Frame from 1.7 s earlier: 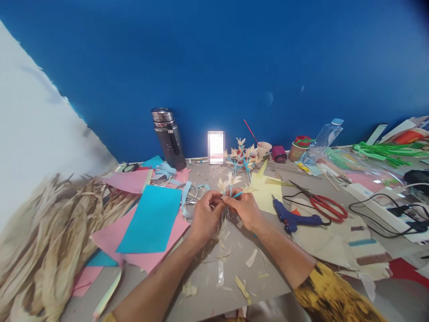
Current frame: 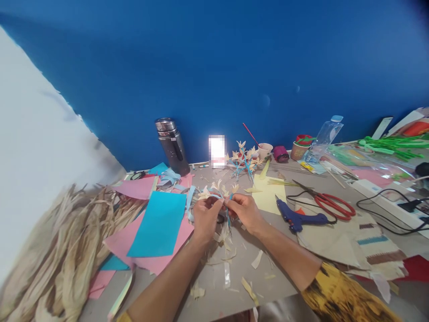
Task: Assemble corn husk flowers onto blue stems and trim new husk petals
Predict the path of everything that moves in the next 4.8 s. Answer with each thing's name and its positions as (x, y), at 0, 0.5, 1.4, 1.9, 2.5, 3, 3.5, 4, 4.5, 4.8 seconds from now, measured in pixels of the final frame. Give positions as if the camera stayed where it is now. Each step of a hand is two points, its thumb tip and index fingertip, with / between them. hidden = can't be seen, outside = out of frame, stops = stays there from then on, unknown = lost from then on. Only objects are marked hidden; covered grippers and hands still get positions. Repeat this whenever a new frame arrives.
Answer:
corn husk flower sprig with turquoise stems: (228, 200) (228, 200) (229, 195) (227, 199) (234, 199) (235, 200) (236, 200) (236, 200) (238, 199) (235, 204)
right hand: (225, 201)/(229, 210) (225, 201)/(230, 212) (225, 202)/(228, 210) (219, 206)/(222, 206) (227, 198)/(228, 200) (226, 196)/(231, 202) (226, 197)/(230, 206) (226, 202)/(229, 206) (228, 194)/(231, 198) (228, 205)/(230, 208)

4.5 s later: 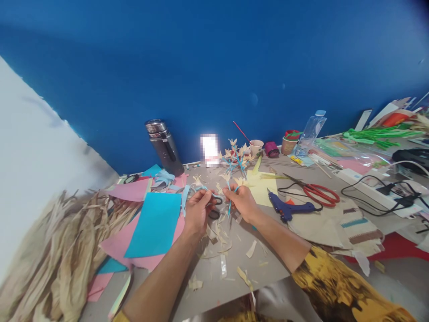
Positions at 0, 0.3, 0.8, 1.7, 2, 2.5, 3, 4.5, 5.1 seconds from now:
corn husk flower on a pale blue stem: (202, 186) (205, 186) (211, 186) (222, 193) (224, 194) (224, 193) (223, 194) (225, 195) (223, 191)
corn husk flower sprig with turquoise stems: (230, 194) (228, 199) (228, 203) (232, 202) (232, 204) stops
left hand: (214, 190)/(212, 194) (215, 191)/(214, 194) (221, 194)/(218, 198) (232, 202)/(230, 207) (232, 203)/(230, 208) (228, 205)/(230, 208) (225, 203)/(228, 208) (232, 208)/(231, 211) (229, 200)/(227, 203)
right hand: (221, 190)/(225, 194) (222, 202)/(224, 204) (232, 188)/(235, 193) (226, 188)/(233, 194) (226, 192)/(228, 196) (225, 188)/(235, 194) (226, 187)/(234, 194) (227, 191)/(233, 194) (226, 192)/(223, 190)

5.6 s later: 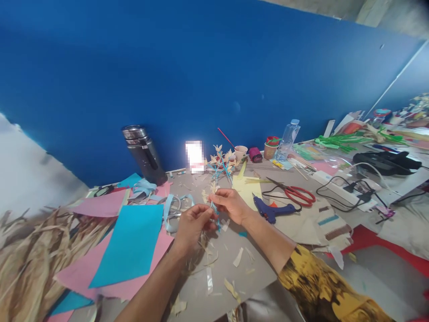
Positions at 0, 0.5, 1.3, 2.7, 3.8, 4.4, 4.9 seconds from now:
corn husk flower on a pale blue stem: (212, 199) (213, 199) (202, 195) (186, 192) (187, 193) (188, 193) (181, 195)
corn husk flower sprig with turquoise stems: (217, 216) (217, 216) (217, 216) (217, 216) (217, 204) stops
left hand: (215, 209)/(212, 213) (215, 209)/(213, 213) (205, 203)/(201, 207) (192, 198)/(189, 202) (193, 201)/(192, 205) (194, 200)/(193, 204) (192, 201)/(187, 203)
right hand: (210, 197)/(210, 202) (211, 199)/(210, 204) (208, 199)/(206, 203) (234, 243)/(247, 251) (222, 220)/(219, 217) (224, 212)/(221, 209) (217, 223)/(216, 229)

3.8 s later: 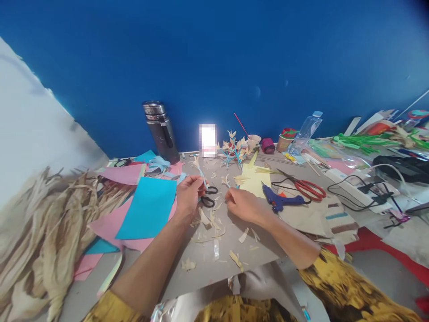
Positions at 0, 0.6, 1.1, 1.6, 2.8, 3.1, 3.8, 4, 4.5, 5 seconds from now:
right hand: (230, 201)/(227, 198) (232, 195)/(229, 192) (226, 201)/(225, 207) (227, 204)/(226, 211) stops

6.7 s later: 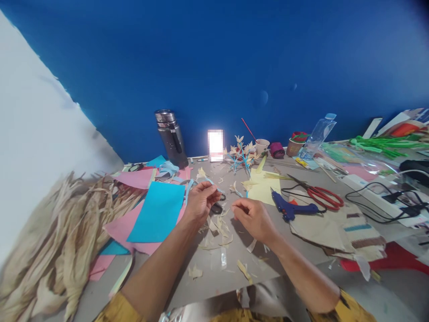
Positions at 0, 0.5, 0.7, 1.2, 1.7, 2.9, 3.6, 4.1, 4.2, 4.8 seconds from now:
corn husk flower on a pale blue stem: (207, 179) (213, 177) (214, 177) (214, 177) (213, 177) (216, 180) (219, 182) (222, 186) stops
left hand: (219, 186)/(211, 187) (218, 184)/(217, 185) (220, 187)/(218, 186) (222, 187)/(219, 185) (226, 190)/(220, 183) (227, 190)/(224, 187) (228, 191)/(225, 187) (232, 195)/(230, 191) (232, 195)/(230, 191) (234, 198)/(232, 193)

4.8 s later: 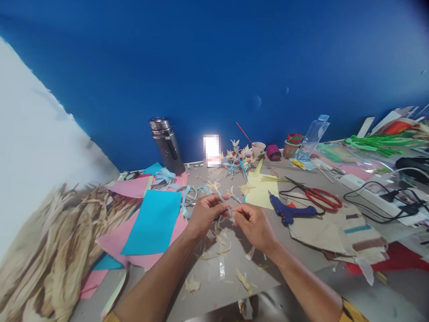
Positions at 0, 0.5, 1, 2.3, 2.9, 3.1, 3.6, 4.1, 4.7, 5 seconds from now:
left hand: (231, 205)/(229, 199) (223, 197)/(225, 194) (221, 195)/(221, 199) (230, 202)/(227, 207) (224, 196)/(219, 199) (224, 196)/(218, 198) (225, 198)/(220, 198) (221, 195)/(217, 197) (222, 195)/(221, 196) (222, 195)/(223, 198)
right hand: (236, 214)/(234, 223) (238, 215)/(236, 222) (236, 217)/(235, 226) (233, 211)/(230, 216) (234, 220)/(232, 227) (234, 221)/(234, 230) (231, 220)/(227, 224) (230, 219)/(226, 218) (232, 216)/(229, 222) (231, 217)/(227, 219)

